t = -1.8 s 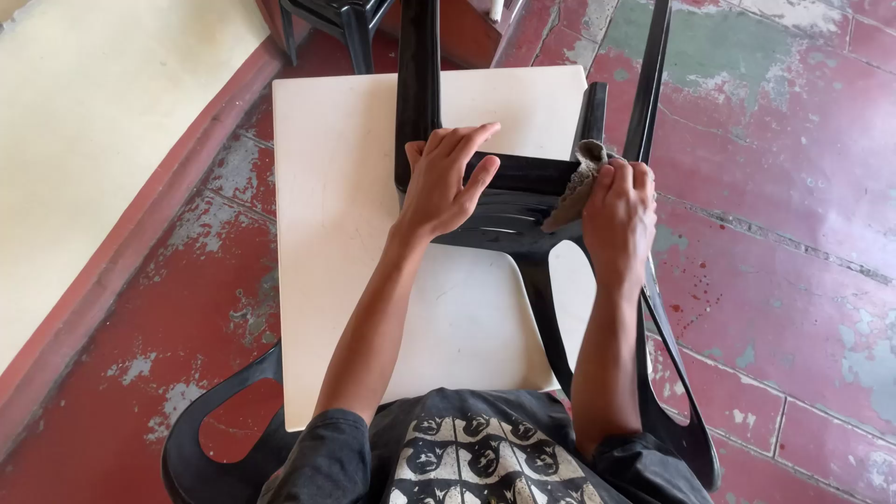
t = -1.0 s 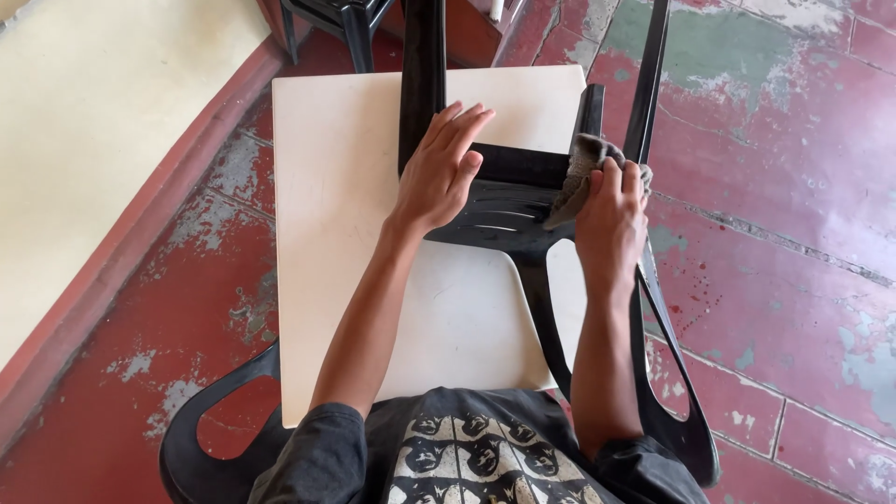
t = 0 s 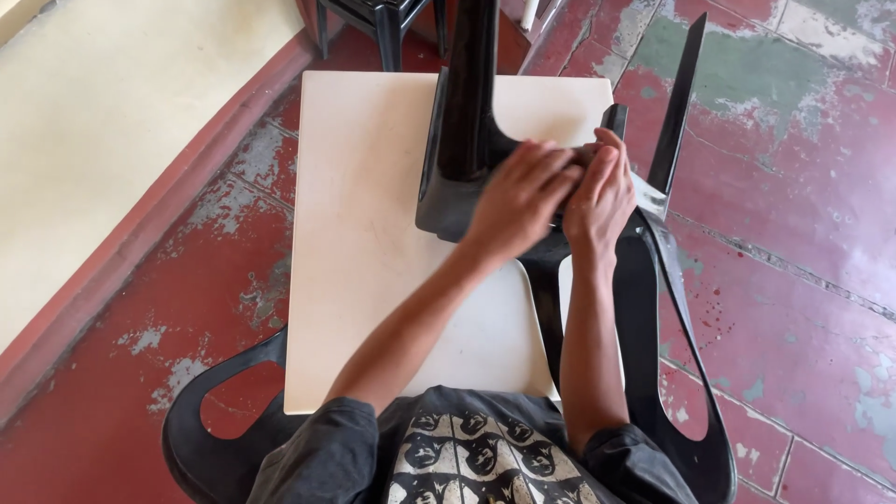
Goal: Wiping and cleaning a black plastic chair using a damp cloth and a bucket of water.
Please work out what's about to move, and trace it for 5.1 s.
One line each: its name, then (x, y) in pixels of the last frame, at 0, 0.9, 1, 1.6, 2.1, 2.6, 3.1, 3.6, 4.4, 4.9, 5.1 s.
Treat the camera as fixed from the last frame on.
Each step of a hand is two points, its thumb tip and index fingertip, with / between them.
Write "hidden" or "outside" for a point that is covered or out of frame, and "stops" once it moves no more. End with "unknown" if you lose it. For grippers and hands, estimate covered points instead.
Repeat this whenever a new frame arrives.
black plastic chair: (553, 241) (574, 220) (578, 225) (586, 228) (587, 232) (576, 236) (567, 237) (569, 239) (566, 238) (568, 245) (569, 244)
grey cleaning cloth: (577, 161) (469, 135) (474, 147) (484, 188) (466, 82) (469, 163) (442, 111) (423, 47) (401, 7) (416, 51) (402, 17)
left hand: (563, 188)/(573, 168) (471, 175)/(465, 132) (471, 187)/(470, 143) (471, 228)/(480, 183) (461, 101)/(457, 66) (470, 194)/(470, 160) (441, 147)/(440, 112) (430, 59)/(419, 40) (403, 24)/(395, 6) (420, 69)/(408, 52) (407, 35)/(399, 20)
right hand: (608, 147)/(599, 132) (496, 134)/(497, 132) (502, 152)/(501, 149) (509, 177)/(503, 154) (506, 178)/(499, 154) (484, 172)/(491, 138) (476, 183)/(474, 146) (476, 191)/(473, 155) (464, 182)/(471, 128) (461, 177)/(469, 133) (464, 174)/(468, 134)

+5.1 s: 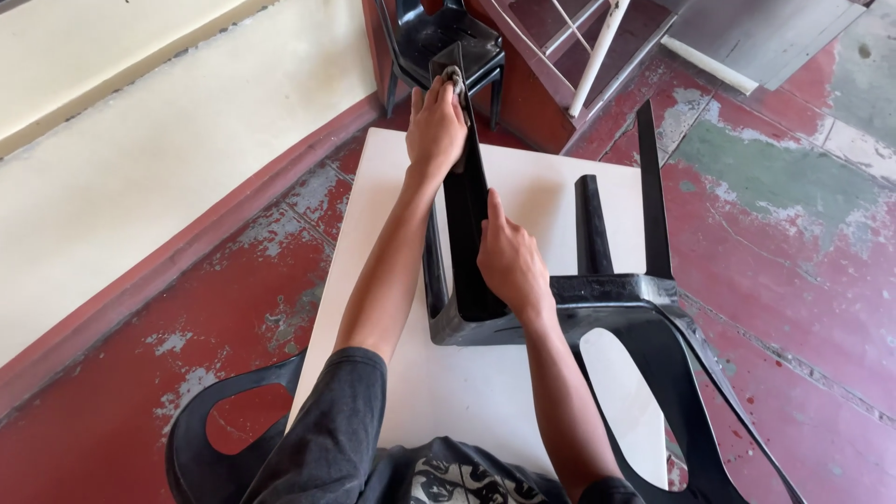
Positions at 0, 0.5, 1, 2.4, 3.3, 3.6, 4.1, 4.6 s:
black plastic chair: (581, 305) (582, 298) (584, 300) (569, 288) (514, 282) (552, 274) (548, 316) (544, 265)
grey cleaning cloth: (452, 81) (489, 154) (486, 230) (479, 301) (639, 193) (505, 268) (542, 264) (442, 146)
left hand: (454, 96)/(449, 83) (484, 177)/(489, 149) (498, 269)/(497, 230) (483, 311)/(471, 287) (653, 234)/(637, 177) (494, 298)/(491, 244) (527, 289)/(556, 266) (442, 152)/(419, 106)
right hand: (487, 227)/(497, 190) (503, 197)/(495, 223) (511, 197)/(503, 233) (561, 231)/(574, 231) (669, 229)/(658, 187) (626, 218)/(628, 183) (601, 213)/(593, 212) (579, 221)/(573, 218)

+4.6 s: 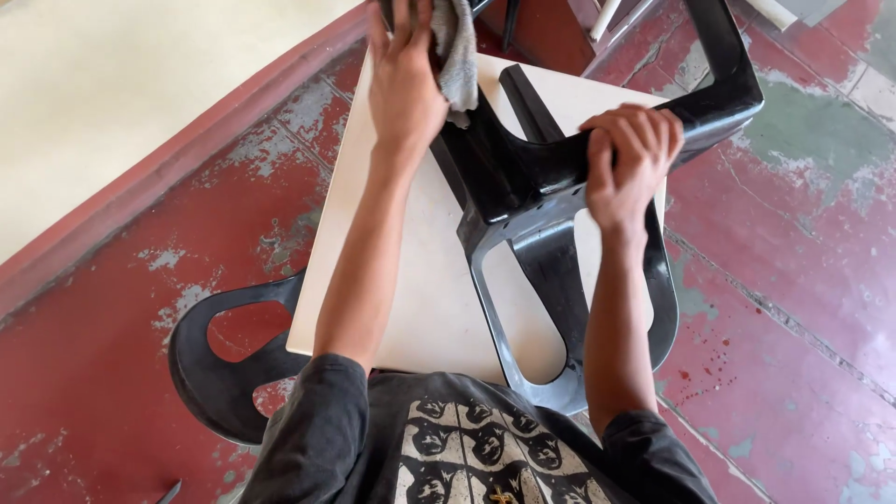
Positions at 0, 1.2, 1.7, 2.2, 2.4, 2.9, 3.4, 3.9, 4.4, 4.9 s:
black plastic chair: (553, 189) (628, 197) (560, 213) (554, 207) (562, 197) (592, 185) (545, 161) (552, 184) (535, 186) (542, 188)
grey cleaning cloth: (451, 49) (534, 131) (529, 129) (497, 260) (523, 239) (519, 277) (486, 294) (490, 276) (491, 326) (473, 251)
left hand: (449, 58)/outside (508, 143)/(502, 85) (504, 150)/(520, 92) (490, 277)/(487, 242) (512, 255)/(511, 220) (495, 295)/(516, 281) (456, 253)/(447, 238) (473, 246)/(469, 241) (461, 260)/(458, 254) (448, 258)/(470, 272)
right hand: (600, 131)/(591, 130) (590, 159)/(568, 146) (583, 155)/(574, 158) (584, 161)/(576, 162) (583, 163)/(577, 160) (582, 237)/(594, 213) (484, 307)/(512, 269) (492, 284)/(508, 253) (504, 336)/(492, 305) (471, 259)/(467, 255)

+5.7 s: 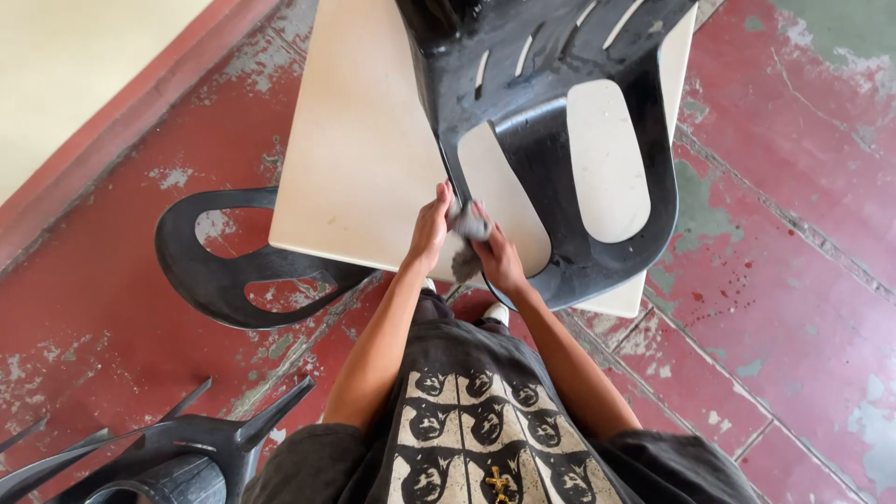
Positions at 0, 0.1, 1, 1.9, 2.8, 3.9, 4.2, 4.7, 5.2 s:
black plastic chair: (532, 98) (527, 98) (565, 152) (533, 176) (534, 155) (542, 142) (538, 144) (551, 139) (546, 139)
grey cleaning cloth: (469, 235) (477, 268) (542, 307) (549, 323) (518, 308) (583, 280) (567, 264) (589, 272) (580, 220)
left hand: (441, 185)/(453, 197) (450, 193)/(446, 187) (503, 297)/(491, 277) (489, 311)/(489, 315) (489, 303)/(491, 309) (497, 310)/(494, 310) (518, 329)/(508, 328) (534, 320)/(538, 300) (543, 320)/(541, 301)
right hand: (476, 240)/(475, 223) (488, 282)/(481, 249) (540, 339)/(531, 314) (551, 347)/(537, 324) (506, 332)/(510, 312) (574, 317)/(562, 292) (577, 301)/(568, 279) (573, 314)/(568, 286) (575, 246)/(566, 216)

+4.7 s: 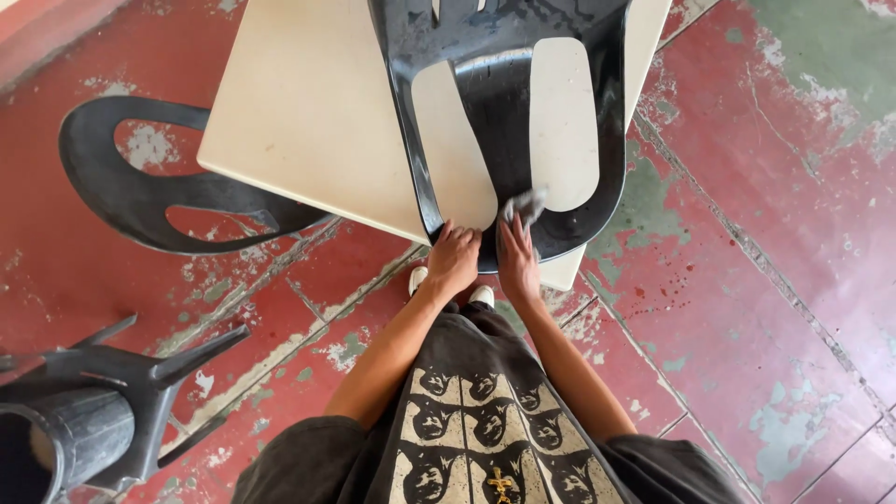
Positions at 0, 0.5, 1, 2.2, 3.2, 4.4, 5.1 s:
black plastic chair: (493, 59) (492, 60) (471, 59) (462, 72) (466, 51) (449, 65) (449, 65)
grey cleaning cloth: (525, 207) (522, 155) (503, 168) (470, 135) (446, 85) (455, 165) (464, 202)
left hand: (469, 252)/(474, 233) (477, 252)/(477, 234) (492, 241)/(478, 221) (445, 185)/(434, 161) (455, 209)/(449, 190) (450, 200)/(447, 169) (461, 230)/(459, 201)
right hand: (507, 249)/(503, 219) (516, 182)/(508, 149) (501, 201)/(489, 165) (459, 176)/(450, 149) (423, 116)/(413, 76) (465, 199)/(460, 167) (483, 233)/(471, 207)

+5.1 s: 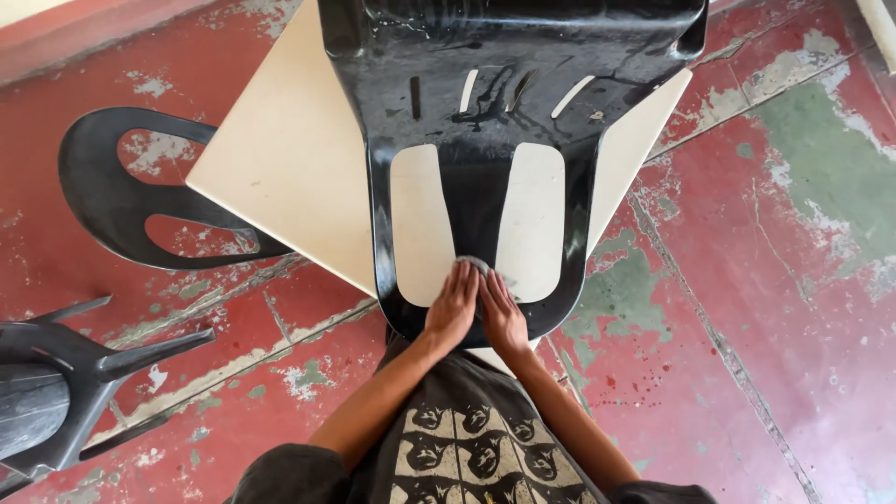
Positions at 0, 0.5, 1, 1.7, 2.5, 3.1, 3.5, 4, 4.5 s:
grey cleaning cloth: (476, 269) (475, 188) (475, 246) (446, 290) (492, 325) (498, 306) (526, 313) (408, 220) (438, 297)
left hand: (467, 293)/(471, 265) (468, 210)/(468, 182) (467, 267)/(467, 242) (442, 309)/(441, 287) (481, 344)/(489, 320) (483, 326)/(487, 309) (514, 323)/(523, 307) (400, 240)/(404, 222) (427, 310)/(435, 297)
right hand: (488, 302)/(482, 276) (487, 216)/(479, 187) (490, 273)/(479, 250) (457, 320)/(450, 295) (503, 351)/(496, 331) (512, 331)/(500, 308) (540, 332)/(535, 312) (418, 246)/(411, 220) (448, 326)/(441, 299)

